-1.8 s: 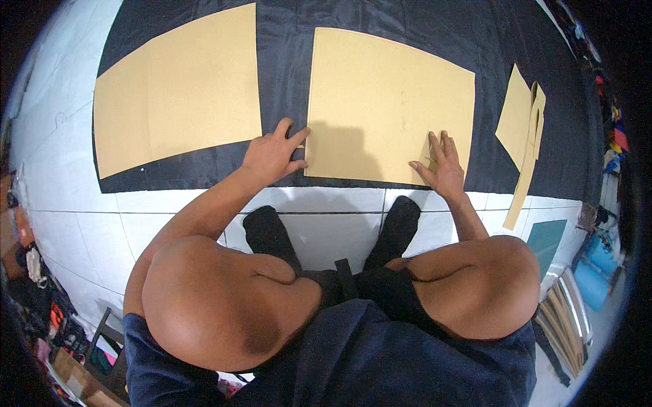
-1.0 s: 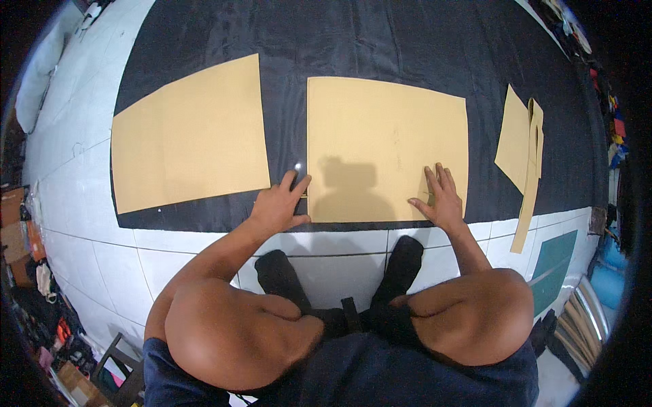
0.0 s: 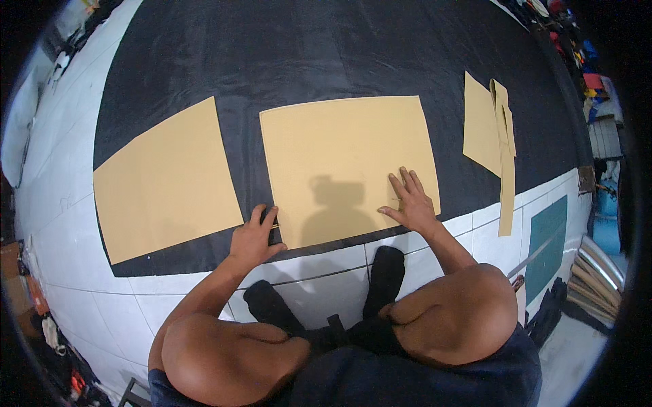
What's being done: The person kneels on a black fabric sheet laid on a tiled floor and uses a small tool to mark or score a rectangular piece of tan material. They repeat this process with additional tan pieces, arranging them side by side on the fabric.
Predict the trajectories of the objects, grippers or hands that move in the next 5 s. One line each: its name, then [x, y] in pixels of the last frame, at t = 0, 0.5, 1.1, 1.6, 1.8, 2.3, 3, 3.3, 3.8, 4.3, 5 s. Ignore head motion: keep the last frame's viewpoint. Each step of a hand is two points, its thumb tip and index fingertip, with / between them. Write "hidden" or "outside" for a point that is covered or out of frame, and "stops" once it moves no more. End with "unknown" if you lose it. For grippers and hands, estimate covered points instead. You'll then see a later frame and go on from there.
right hand: [382, 212]/[393, 176] [445, 196]/[453, 198] [436, 205]/[446, 209] stops

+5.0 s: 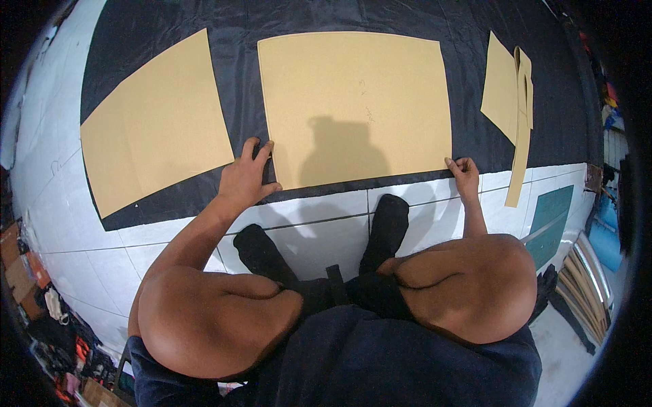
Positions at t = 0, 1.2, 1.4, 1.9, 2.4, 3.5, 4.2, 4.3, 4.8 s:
bunch of thin wooden sticks: [270, 157] [267, 158] [264, 159] [266, 158] [267, 157] hidden [197, 119] [197, 119] [190, 131]
thin wooden marking stick: hidden hidden hidden hidden hidden hidden [383, 149] [385, 149] [353, 106]
left hand: [276, 188]/[268, 143] [273, 188]/[267, 143] [272, 189]/[264, 144] [273, 189]/[266, 143] [275, 189]/[267, 143] [277, 189]/[269, 146] [195, 126]/[189, 112] [201, 125]/[188, 108] [315, 88]/[293, 55]
right hand: [447, 160]/[455, 166] [445, 162]/[453, 167] [443, 159]/[452, 164] [444, 161]/[453, 165] [446, 162]/[454, 165] [379, 156]/[381, 133] stops

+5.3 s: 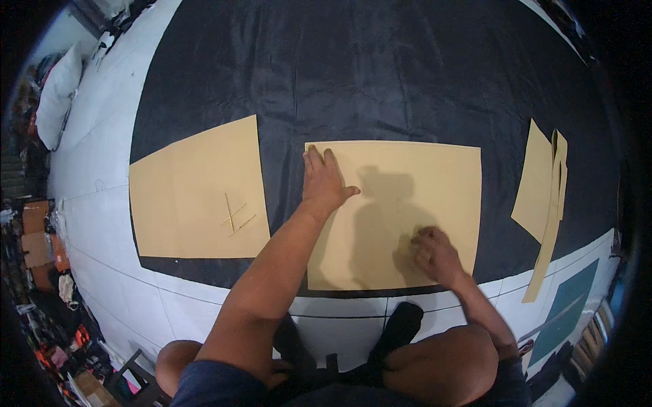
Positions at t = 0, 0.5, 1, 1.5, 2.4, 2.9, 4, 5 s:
thin wooden marking stick: [357, 172] [324, 128] [321, 139] [349, 137] [407, 140] [426, 140] [468, 146] [482, 147]
left hand: [354, 191]/[323, 151] [358, 191]/[330, 150] [358, 192]/[327, 144] [361, 190]/[325, 150] [357, 192]/[344, 144] [354, 190]/[364, 146] [380, 193]/[387, 144] [416, 204]/[433, 163]
right hand: [416, 257]/[416, 241] [319, 129]/[317, 125] [318, 137]/[316, 134] [346, 140]/[345, 136] [399, 139]/[399, 138] [421, 141]/[421, 138] [464, 145]/[462, 142] [479, 145]/[475, 145]

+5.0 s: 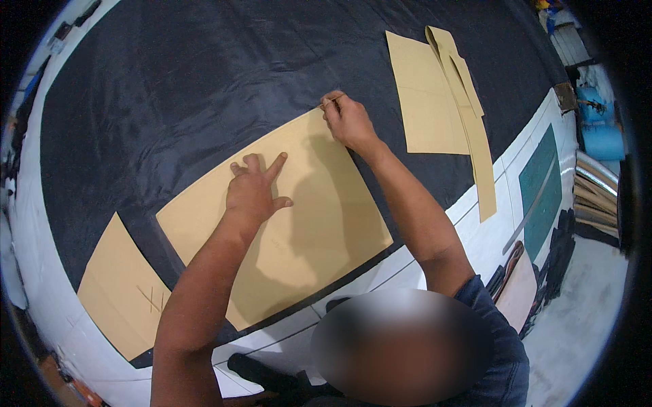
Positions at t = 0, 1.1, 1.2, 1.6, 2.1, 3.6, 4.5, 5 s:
thin wooden marking stick: [331, 101] [336, 108] [336, 109] hidden hidden [356, 186] [348, 223] [364, 224]
left hand: [286, 204]/[281, 154] [331, 164]/[311, 113] [331, 165]/[311, 112] [329, 165]/[311, 112] [328, 164]/[310, 111] [322, 161]/[305, 107] [341, 190]/[330, 160] [363, 221]/[355, 202]
right hand: [324, 102]/[323, 102] [332, 107]/[330, 105] [330, 108]/[329, 106] [335, 131]/[335, 125] [345, 157]/[342, 147] [360, 193]/[356, 182] [347, 246]/[345, 228] [363, 241]/[361, 226]

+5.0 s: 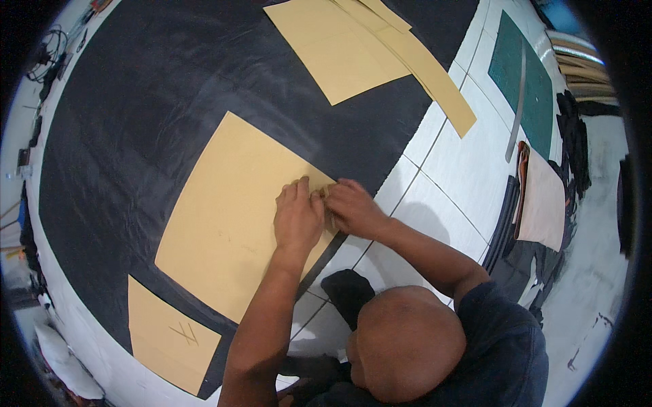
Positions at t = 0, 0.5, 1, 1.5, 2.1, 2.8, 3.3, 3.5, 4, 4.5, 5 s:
thin wooden marking stick: [326, 194] [318, 163] [320, 163] [332, 176] [368, 202] [371, 205] [332, 177] [349, 188] [336, 174] [342, 178] [347, 166]
left hand: [318, 193]/[305, 177] [346, 206]/[313, 173] [347, 207]/[313, 174] [348, 206]/[313, 170] [348, 206]/[311, 170] [346, 206]/[310, 170] [347, 207]/[312, 171] [346, 208]/[312, 171] [344, 207]/[309, 174] [310, 250]/[287, 220] [254, 309]/[234, 276]
right hand: [332, 211]/[324, 197] [324, 163]/[318, 155] [323, 167]/[319, 159] [341, 189]/[333, 177] [370, 207]/[365, 198] [373, 212]/[368, 202] [339, 188]/[324, 173] [351, 199]/[342, 181] [345, 199]/[331, 187] [349, 191]/[340, 186] [347, 177]/[341, 171]

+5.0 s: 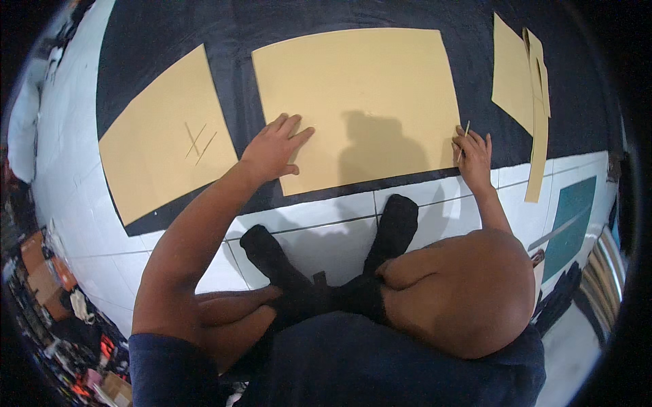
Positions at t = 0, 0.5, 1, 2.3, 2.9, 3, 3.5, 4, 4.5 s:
thin wooden marking stick: [464, 140] [470, 131] [373, 137] [339, 187] [377, 182] [371, 182] [400, 178] [417, 176] [425, 175]
left hand: [293, 173]/[313, 128] [287, 187]/[317, 127] unknown
right hand: [457, 147]/[457, 139] [461, 144]/[460, 126] [375, 149]/[371, 141] [339, 196]/[331, 186] [372, 187]/[371, 181] [364, 188]/[362, 181] [391, 183]/[391, 177] [412, 180]/[412, 175] [417, 179]/[419, 172]

